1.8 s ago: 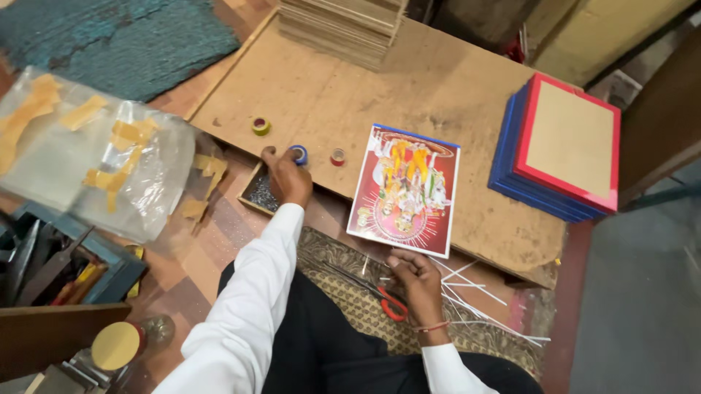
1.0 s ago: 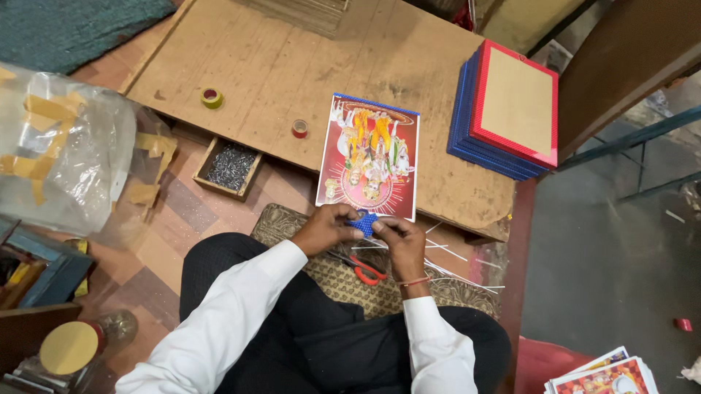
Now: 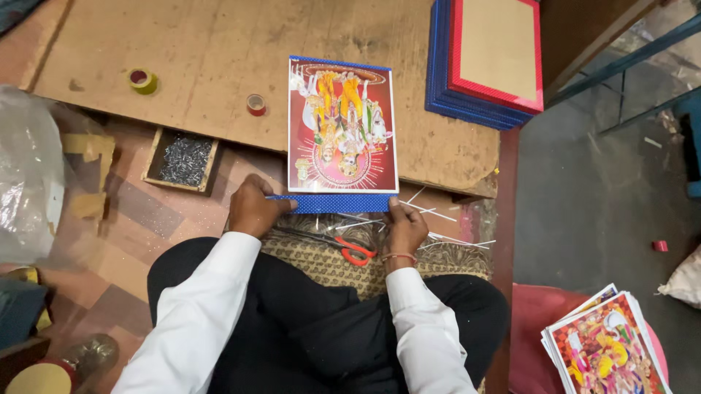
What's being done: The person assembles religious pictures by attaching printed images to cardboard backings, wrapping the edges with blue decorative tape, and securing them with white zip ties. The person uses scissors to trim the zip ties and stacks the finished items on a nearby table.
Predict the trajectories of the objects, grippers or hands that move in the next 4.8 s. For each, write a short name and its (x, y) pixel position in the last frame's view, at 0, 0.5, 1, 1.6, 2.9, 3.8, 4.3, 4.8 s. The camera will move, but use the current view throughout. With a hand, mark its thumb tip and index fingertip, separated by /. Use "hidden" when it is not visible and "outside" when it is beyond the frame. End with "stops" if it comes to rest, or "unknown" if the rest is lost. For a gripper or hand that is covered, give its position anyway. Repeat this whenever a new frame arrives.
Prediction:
blue tape roll: (269, 201) (278, 192) (282, 193) (282, 195) (279, 187) (283, 207) stops
left hand: (295, 202)/(270, 195) (299, 192)/(288, 187) (301, 190)/(289, 187) (301, 198)/(287, 188) (295, 188)/(288, 185) (296, 195)/(296, 191) (291, 194)/(290, 193) (284, 201)/(292, 178)
right hand: (395, 200)/(395, 204) (402, 191)/(401, 197) (404, 190)/(403, 196) (401, 191)/(402, 196) (400, 187)/(399, 193) (395, 180)/(394, 178) (358, 223)/(373, 184) (372, 224)/(382, 200)

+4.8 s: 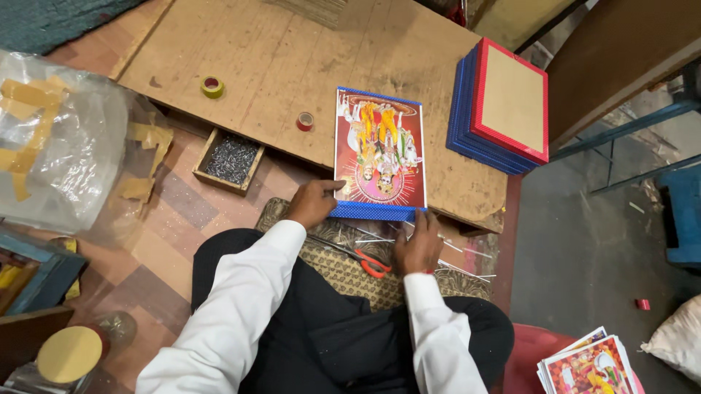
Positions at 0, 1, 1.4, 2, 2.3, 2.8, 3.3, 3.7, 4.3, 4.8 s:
religious picture on cardboard backing: (380, 151) (380, 151) (380, 151) (380, 151) (380, 151) (380, 151) (380, 154) (399, 168) (437, 185) (390, 204)
blue tape roll: (323, 211) (324, 212) (324, 212) (323, 213) (321, 213) (275, 129) (265, 131) (257, 132) stops
orange-handled scissors: (357, 256) (345, 292) (332, 266) (331, 262) (329, 265) (353, 265) (359, 283) stops
left hand: (332, 201)/(340, 183) (329, 201)/(339, 182) (332, 201)/(340, 185) (331, 202)/(340, 185) (329, 203)/(340, 184) (272, 139)/(280, 86) (278, 128)/(273, 105) (330, 182)/(327, 170) (421, 193)/(414, 145) (358, 195)/(354, 183)
right hand: (402, 233)/(413, 213) (347, 297)/(330, 293) (330, 272)/(319, 268) (325, 271)/(319, 262) (321, 277)/(318, 266) (359, 287)/(362, 263) (345, 202)/(343, 198) (388, 213)/(389, 213) (510, 266)/(516, 256) (453, 232)/(457, 223)

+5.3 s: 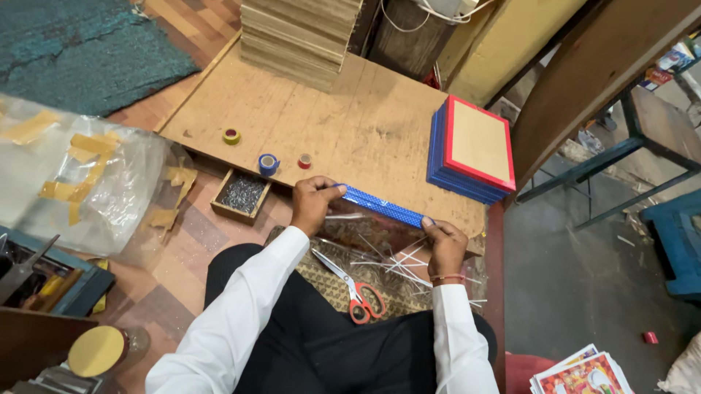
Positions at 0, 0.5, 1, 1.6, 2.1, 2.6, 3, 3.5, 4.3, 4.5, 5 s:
religious picture on cardboard backing: (375, 228) (366, 234) (349, 229) (360, 234) (364, 238) (358, 231) (354, 223) (360, 199) (358, 210) (357, 213) (357, 219)
left hand: (343, 188)/(339, 193) (340, 201)/(336, 205) (337, 199)/(333, 204) (338, 196)/(332, 199) (337, 197)/(330, 202) (338, 191)/(329, 184) (264, 166)/(264, 167) (245, 201)/(244, 193) (242, 202)/(239, 194) (243, 207)/(238, 195) (238, 193)/(239, 188)
right hand: (425, 222)/(426, 224) (396, 232)/(415, 206) (377, 216)/(380, 213) (356, 234)/(354, 214) (408, 247)/(402, 232) (379, 240)/(377, 220) (371, 214)/(372, 204) (374, 198)/(374, 191) (374, 212)/(374, 203) (373, 216)/(374, 205) (370, 222)/(371, 212)

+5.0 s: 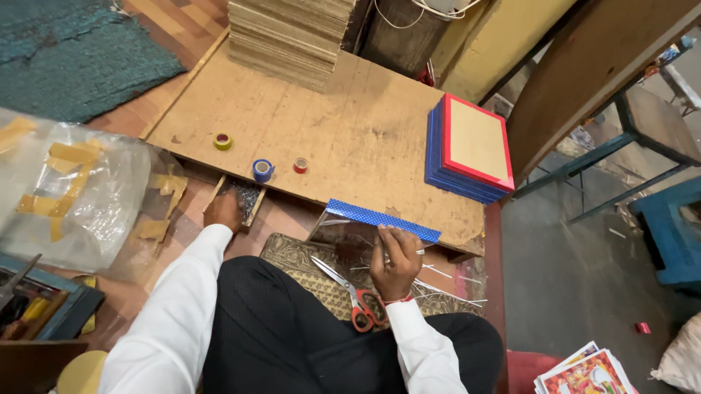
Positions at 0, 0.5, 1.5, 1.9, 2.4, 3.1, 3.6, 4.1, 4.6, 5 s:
religious picture on cardboard backing: (368, 234) (370, 233) (375, 230) (382, 245) (381, 249) (365, 237) (359, 238) stops
left hand: (238, 205)/(239, 199) (236, 193)/(238, 190) (277, 188)/(277, 185) (379, 227)/(392, 212) (382, 231)/(388, 216) (346, 201)/(337, 206) stops
right hand: (381, 236)/(382, 226) (384, 235)/(386, 224) (388, 230)/(390, 221) (394, 238)/(400, 231) (399, 239)/(401, 234) (397, 222)/(400, 220) (395, 224)/(397, 220) (392, 224)/(394, 221) (393, 227)/(389, 223) (393, 219)/(391, 216)

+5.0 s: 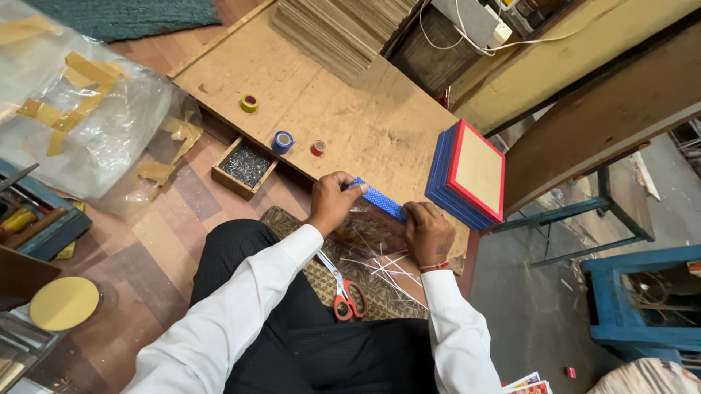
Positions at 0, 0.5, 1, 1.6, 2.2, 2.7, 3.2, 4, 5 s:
religious picture on cardboard backing: (372, 222) (373, 223) (373, 222) (370, 224) (369, 225) (370, 226) (381, 231) (394, 230) (391, 239)
left hand: (365, 187)/(355, 188) (366, 187)/(355, 189) (366, 187)/(357, 188) (365, 188)/(356, 189) (364, 190)/(355, 192) (364, 191)/(354, 192) (359, 192)/(351, 191) (366, 184)/(361, 180) (391, 220)/(394, 214)
right hand: (407, 210)/(407, 206) (408, 213)/(410, 210) (410, 208)/(411, 205) (402, 213)/(404, 210) (398, 213)/(399, 211) (406, 208)/(404, 208) (420, 246)/(420, 245) (427, 240)/(434, 226) (406, 230)/(409, 221)

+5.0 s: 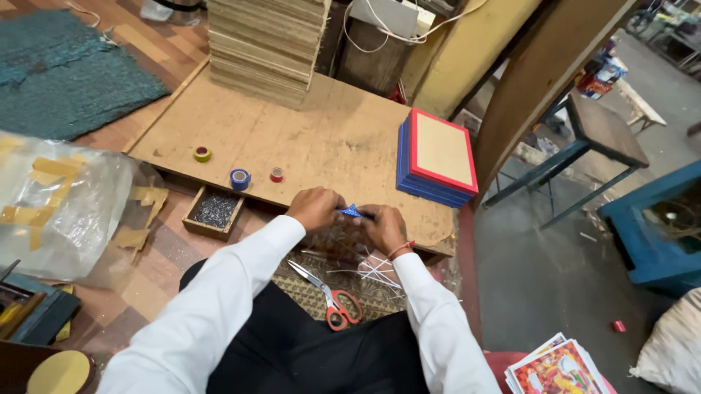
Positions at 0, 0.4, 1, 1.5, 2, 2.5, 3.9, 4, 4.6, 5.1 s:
religious picture on cardboard backing: (344, 233) (347, 225) (348, 229) (350, 226) (348, 229) (353, 229) (342, 232) (338, 231) (335, 221) (368, 228)
left hand: (337, 215)/(340, 208) (320, 203)/(310, 194) (326, 200)/(320, 186) (343, 210)/(346, 196) (342, 212)/(347, 201) (340, 213)/(351, 201) (347, 200)/(341, 197) (342, 187)/(342, 183) (335, 197)/(334, 191) (291, 180)/(287, 156)
right hand: (357, 221)/(359, 211) (390, 220)/(392, 212) (404, 217)/(395, 214) (317, 239)/(325, 236) (313, 245)/(326, 245) (317, 251)/(326, 246) (353, 218)/(354, 207) (354, 218)/(353, 208) (399, 216)/(413, 201) (433, 259)/(429, 240)

